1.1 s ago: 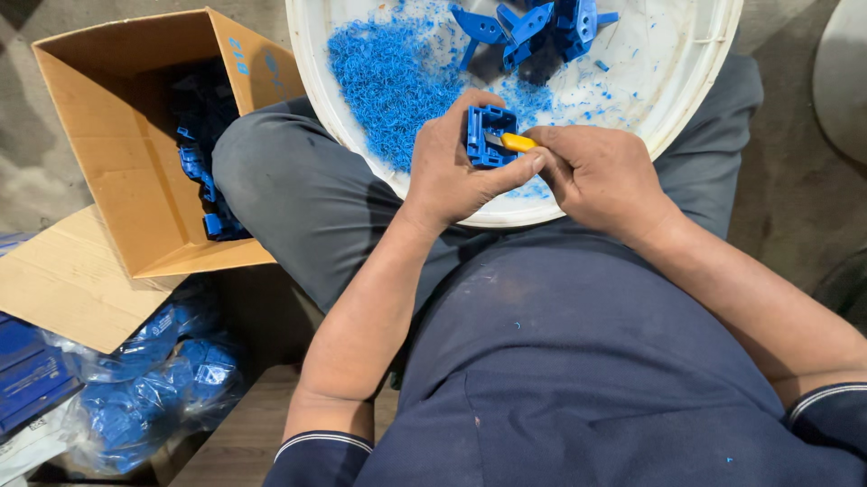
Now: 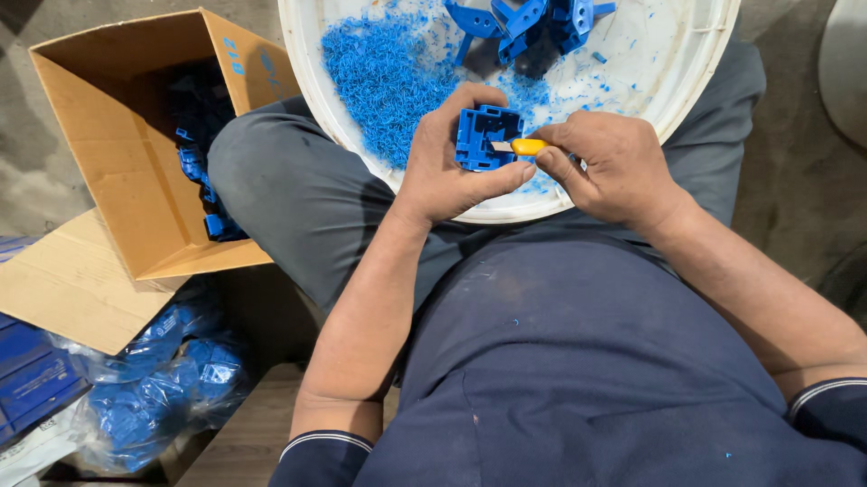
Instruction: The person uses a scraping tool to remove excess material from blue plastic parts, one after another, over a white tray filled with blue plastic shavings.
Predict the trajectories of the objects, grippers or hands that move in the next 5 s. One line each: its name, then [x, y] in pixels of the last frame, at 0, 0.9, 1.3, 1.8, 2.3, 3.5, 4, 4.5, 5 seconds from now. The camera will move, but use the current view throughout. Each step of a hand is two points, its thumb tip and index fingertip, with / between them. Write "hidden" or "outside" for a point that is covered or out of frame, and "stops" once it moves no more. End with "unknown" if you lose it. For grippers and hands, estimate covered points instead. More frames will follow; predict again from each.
yellow utility knife: [526, 146] [521, 150] [522, 137] [526, 138] [524, 142] [520, 144] [513, 127] stops
left hand: [530, 173]/[506, 110] [522, 178]/[504, 119] [528, 159]/[501, 108] [512, 156]/[496, 107] [512, 162]/[501, 113] [510, 165]/[501, 116] [531, 143]/[492, 107] [537, 147]/[492, 105] [538, 151]/[498, 108]
right hand: [539, 156]/[538, 137] [532, 161]/[529, 143] [533, 148]/[534, 138] [539, 138]/[544, 142] [531, 142]/[541, 147] [529, 148]/[535, 150] [526, 142]/[515, 106] [531, 132]/[533, 146] [530, 137]/[529, 141]

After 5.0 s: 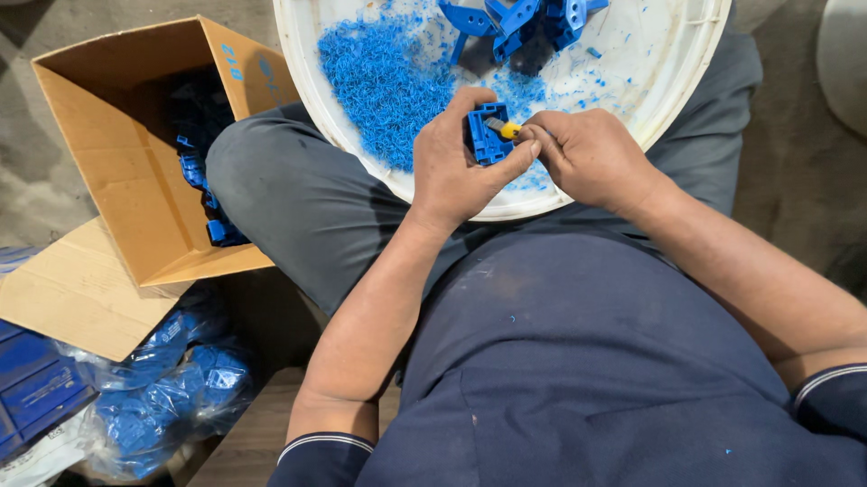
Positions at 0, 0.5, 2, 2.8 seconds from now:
blue box-shaped plastic part: [489, 133] [474, 122] [487, 134] [487, 133]

